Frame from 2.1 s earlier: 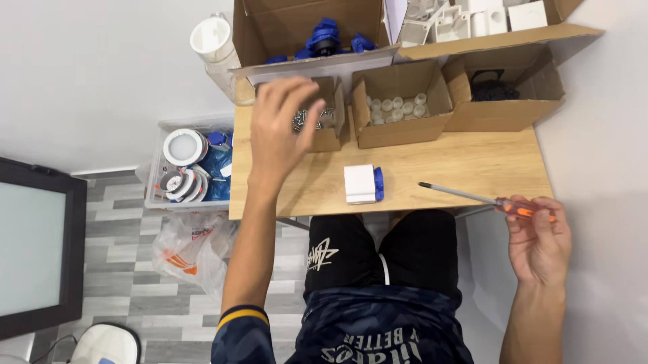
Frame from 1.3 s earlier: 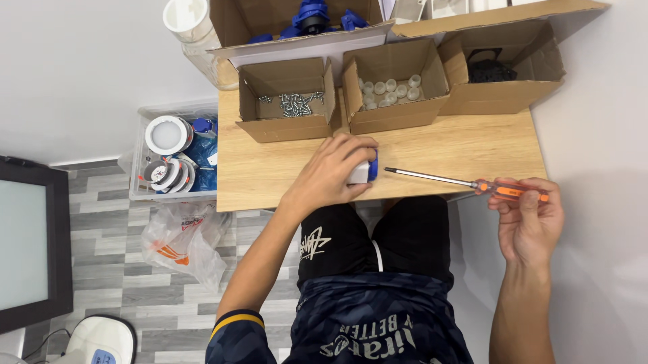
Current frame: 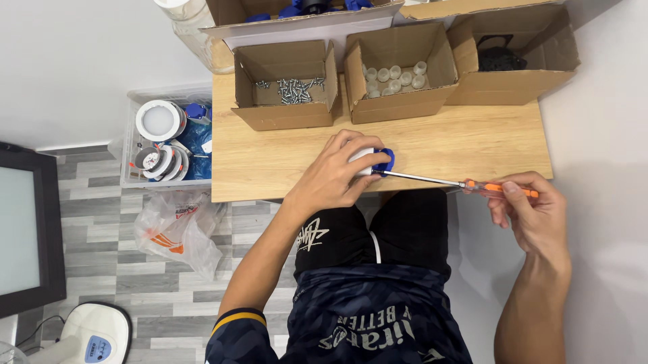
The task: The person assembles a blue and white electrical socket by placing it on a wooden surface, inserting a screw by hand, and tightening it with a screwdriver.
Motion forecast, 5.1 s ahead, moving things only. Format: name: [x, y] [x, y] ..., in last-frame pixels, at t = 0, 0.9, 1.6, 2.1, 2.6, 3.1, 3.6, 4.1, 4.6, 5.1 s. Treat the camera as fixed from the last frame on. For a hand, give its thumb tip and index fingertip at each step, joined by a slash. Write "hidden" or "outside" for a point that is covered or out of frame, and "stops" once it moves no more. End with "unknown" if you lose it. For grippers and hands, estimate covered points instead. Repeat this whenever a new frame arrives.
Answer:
right hand: [508, 187]/[502, 196] [493, 203]/[500, 190] [497, 198]/[502, 185] [510, 179]/[493, 180] [494, 207]/[500, 167] [499, 199]/[516, 180] [510, 193]/[512, 177] [510, 181]/[494, 189] [506, 193]/[488, 181] [504, 216]/[517, 217]

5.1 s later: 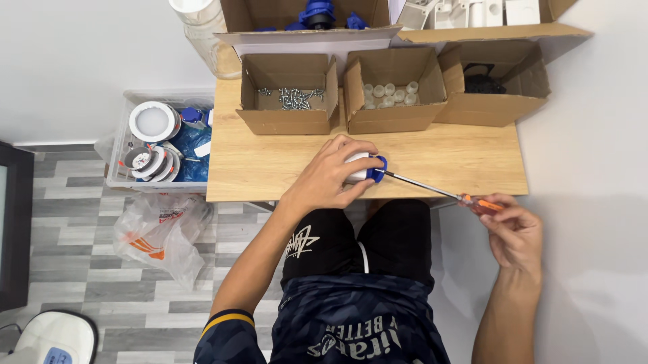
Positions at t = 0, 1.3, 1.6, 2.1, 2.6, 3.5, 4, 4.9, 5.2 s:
orange-handled screwdriver: [459, 198] [367, 198] [357, 199] [412, 197] [458, 180] [462, 194] [452, 197] [450, 190] [448, 190]
small silver screw: [380, 170] [344, 112] [338, 105] [310, 63] hidden hidden hidden hidden hidden
left hand: [375, 185]/[385, 172] [340, 129]/[376, 111] [337, 120]/[366, 110] [314, 77]/[319, 66] [367, 184]/[365, 144] [372, 182]/[373, 167] [369, 180]/[377, 168] stops
right hand: [487, 226]/[498, 226] [371, 248]/[376, 216] [358, 248]/[359, 219] [403, 247]/[400, 221] [480, 217]/[486, 195] [510, 201]/[512, 196] [498, 204]/[498, 200] [485, 207]/[494, 199] [490, 191]/[479, 182]

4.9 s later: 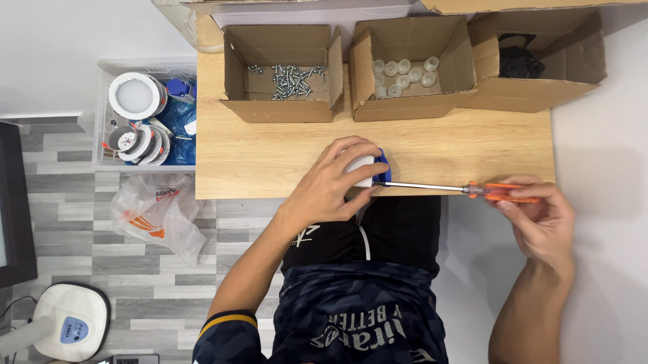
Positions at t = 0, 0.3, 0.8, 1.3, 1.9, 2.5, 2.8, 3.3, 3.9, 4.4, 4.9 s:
right hand: [505, 211]/[516, 204] [514, 198]/[501, 183] [499, 210]/[514, 196] [504, 200]/[504, 189] [489, 213]/[502, 184] [490, 211]/[512, 187] [508, 194]/[497, 198] [496, 211]/[515, 186] [503, 214]/[518, 198] [504, 207]/[505, 196] [512, 194]/[494, 198]

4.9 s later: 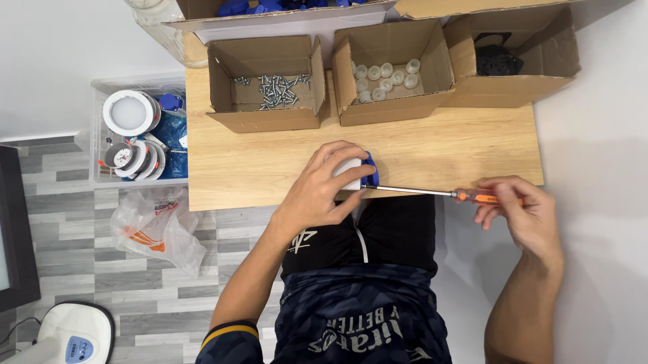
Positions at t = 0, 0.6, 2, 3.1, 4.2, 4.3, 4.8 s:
orange-handled screwdriver: [454, 194] [465, 193] [469, 161] [431, 152] [441, 151] stops
white socket housing: [348, 173] [349, 175] [338, 179] [344, 174] [300, 152] stops
blue and black socket insert: [370, 171] [369, 173] [360, 180] [362, 178] [374, 177] [378, 176] [391, 177]
black rubber gasket: hidden hidden hidden hidden [374, 178] [376, 177] [387, 178]
left hand: [362, 191]/[375, 177] [366, 193]/[367, 186] [342, 157]/[338, 153] [357, 178]/[352, 151] [371, 164]/[375, 156] [377, 164]/[379, 156] [384, 167]/[391, 165]
right hand: [500, 189]/[484, 194] [501, 214]/[513, 207] [503, 189]/[518, 181] [423, 193]/[436, 169] [369, 204]/[385, 160] [372, 204]/[391, 158] [375, 206]/[399, 157]

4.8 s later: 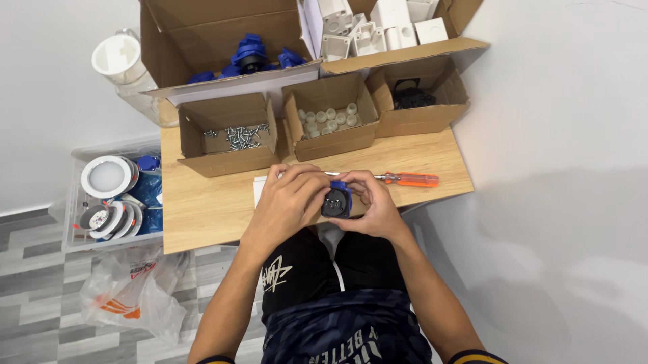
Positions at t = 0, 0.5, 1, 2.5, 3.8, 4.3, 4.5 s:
orange-handled screwdriver: [383, 177] [383, 177] [383, 177] [386, 180] [375, 227] [373, 232] [375, 227]
blue and black socket insert: [336, 200] [341, 195] [343, 195] [319, 190] [314, 192] stops
black rubber gasket: [335, 202] [349, 149] [408, 100] hidden hidden hidden hidden
left hand: [329, 192]/[334, 190] [342, 153]/[350, 151] [410, 102]/[397, 105] [331, 208]/[323, 175] [328, 207]/[327, 178] [326, 210]/[330, 193] [327, 210]/[331, 193]
right hand: [331, 229]/[345, 185] [335, 222]/[351, 183] [334, 222]/[351, 183] [390, 198]/[390, 177] [390, 251]/[379, 233] [384, 260]/[374, 236] [396, 239]/[378, 233]

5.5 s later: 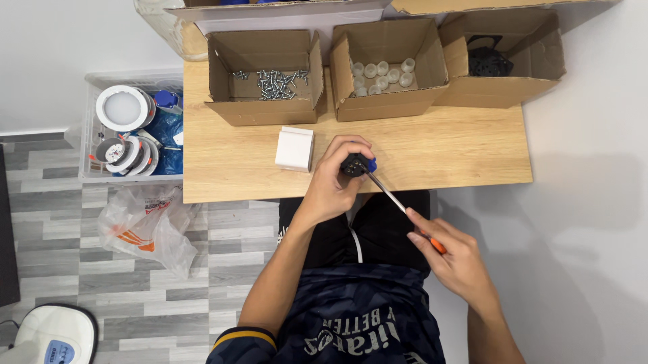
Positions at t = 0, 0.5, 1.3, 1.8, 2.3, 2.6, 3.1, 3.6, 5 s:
orange-handled screwdriver: [407, 212] [407, 211] [404, 211] [401, 219] [401, 214] [402, 213] [395, 223] [421, 222] [406, 142]
blue and black socket insert: [357, 164] [357, 162] [358, 164] [359, 166] [359, 165] [359, 164] [360, 166] [354, 162] [349, 28]
left hand: [361, 181]/[373, 164] [359, 181]/[372, 161] [354, 183]/[375, 164] [365, 184]/[375, 162] [349, 187]/[377, 160] [352, 185]/[376, 159] [366, 184]/[376, 160] [366, 181]/[368, 153] outside
right hand: [414, 243]/[411, 216] [417, 239]/[413, 217] [414, 237]/[407, 216] [411, 244]/[404, 221] [412, 243]/[404, 220] [415, 234]/[406, 219] [398, 246]/[395, 224] [433, 244]/[424, 220] [419, 126]/[416, 111]

